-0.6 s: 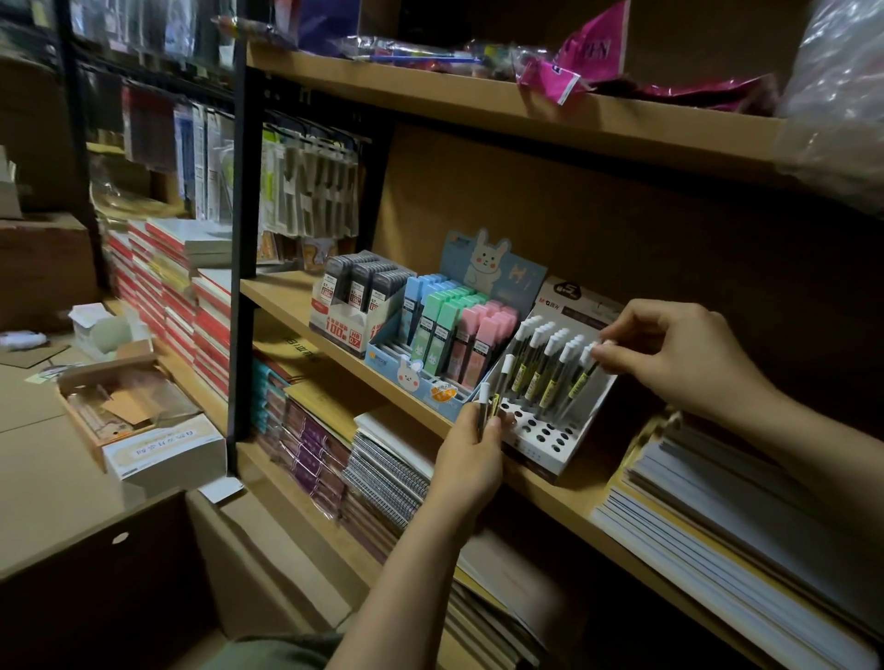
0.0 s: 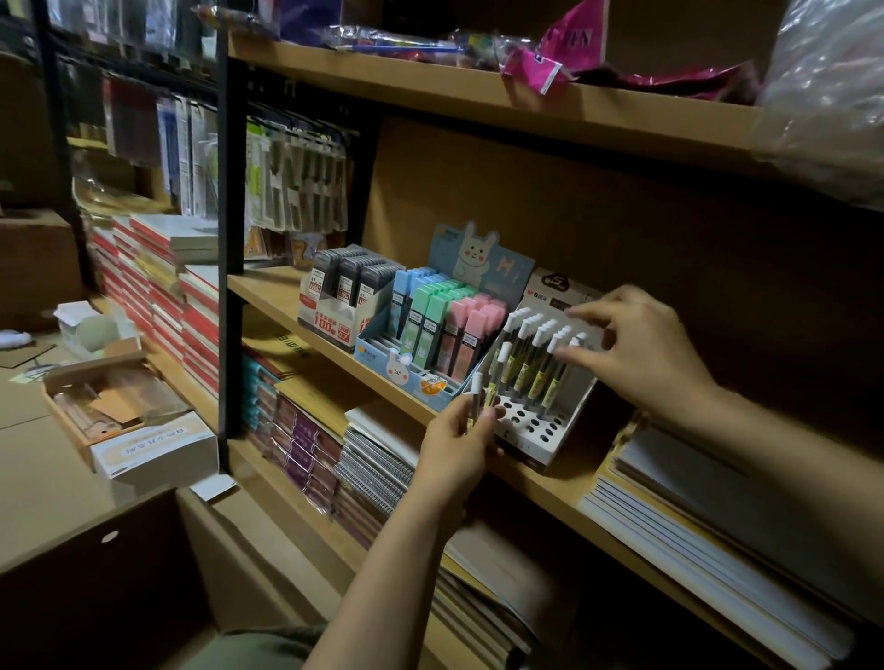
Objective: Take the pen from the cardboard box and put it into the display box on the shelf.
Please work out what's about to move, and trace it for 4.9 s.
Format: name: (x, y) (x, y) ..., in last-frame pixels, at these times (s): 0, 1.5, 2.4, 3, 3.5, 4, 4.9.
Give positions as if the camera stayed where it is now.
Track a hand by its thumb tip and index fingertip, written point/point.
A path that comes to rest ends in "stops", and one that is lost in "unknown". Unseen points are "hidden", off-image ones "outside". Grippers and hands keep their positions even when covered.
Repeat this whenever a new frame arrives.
white-capped pen: (492, 387) (584, 368) hidden hidden hidden hidden hidden
white-capped pen: (474, 401) (486, 395) (536, 370) (577, 369) (580, 372) (586, 370) hidden
left hand: (491, 406)/(504, 400) (496, 410)/(500, 386) (541, 397)/(551, 383) (537, 448)/(539, 423) (533, 447)/(539, 423) (530, 392)/(525, 358) (431, 259)/(440, 234)
right hand: (557, 350)/(564, 315) (587, 337)/(595, 324) (536, 353)/(534, 336) (585, 337)/(586, 324) (585, 348)/(589, 333) (595, 321)/(594, 299) (445, 293)/(460, 255)

